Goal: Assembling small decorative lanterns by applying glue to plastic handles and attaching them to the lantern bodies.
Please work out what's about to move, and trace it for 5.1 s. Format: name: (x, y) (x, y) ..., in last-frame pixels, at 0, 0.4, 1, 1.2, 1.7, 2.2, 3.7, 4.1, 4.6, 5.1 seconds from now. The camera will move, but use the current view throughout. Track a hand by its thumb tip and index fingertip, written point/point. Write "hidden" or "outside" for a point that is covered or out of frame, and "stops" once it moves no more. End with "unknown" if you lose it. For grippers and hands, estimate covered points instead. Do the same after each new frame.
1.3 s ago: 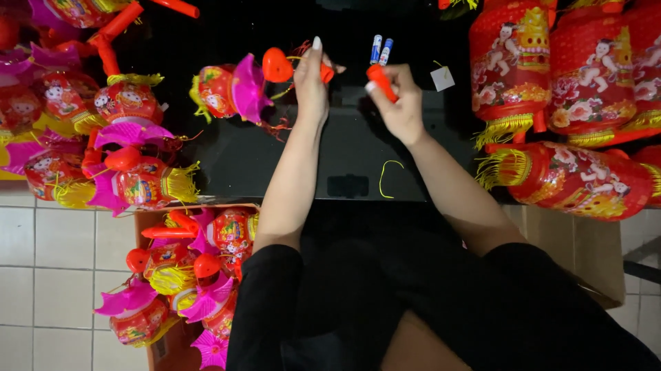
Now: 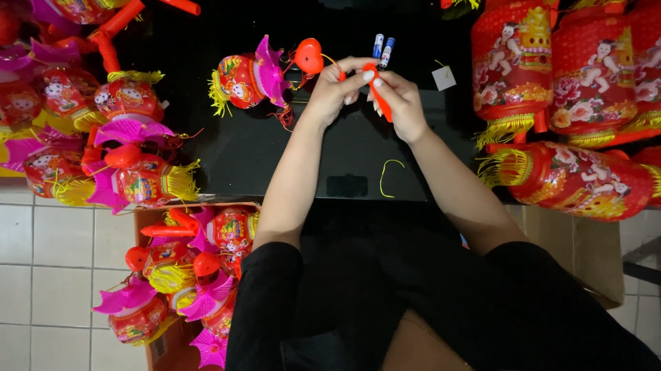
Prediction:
red plastic handle tube: (379, 94) (376, 91) (378, 92) (378, 92) (378, 91) (372, 88) (376, 91) (345, 79) (350, 82) (352, 84)
blue and white battery: (378, 47) (378, 47) (378, 47) (378, 47) (378, 47) (378, 47) (378, 47) (378, 47) (376, 51) (380, 61)
left hand: (369, 74)/(377, 62) (367, 72)/(372, 60) (368, 72)/(374, 59) (367, 73)/(374, 59) (373, 77)/(377, 63) (367, 72)/(369, 63) (372, 81)/(376, 68) (342, 54)/(359, 48) (354, 56)/(368, 57) (357, 59)/(369, 50)
right hand: (375, 81)/(366, 82) (377, 78)/(370, 92) (377, 78)/(371, 94) (377, 78)/(370, 94) (380, 75)/(373, 92) (379, 77)/(372, 94) (378, 74)/(373, 104) (379, 51)/(389, 34) (368, 59)/(380, 33) (371, 59)/(375, 44)

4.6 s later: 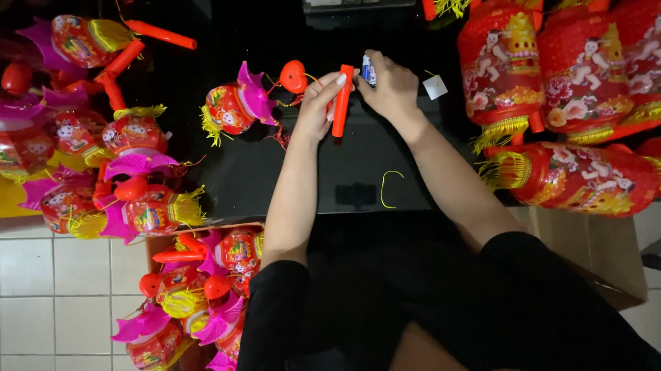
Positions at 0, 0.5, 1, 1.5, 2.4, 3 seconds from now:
red plastic handle tube: (342, 101) (344, 103) (345, 103) (343, 104) (350, 113) (353, 112)
left hand: (343, 77)/(358, 76) (346, 79)/(358, 69) (345, 81)/(357, 78) (346, 81)/(356, 77) (360, 94)/(364, 89) (363, 96)/(366, 90)
right hand: (359, 76)/(368, 51) (361, 76)/(364, 62) (361, 80)/(370, 69) (359, 84)/(361, 75) (387, 54)/(384, 50) (387, 56)/(384, 50)

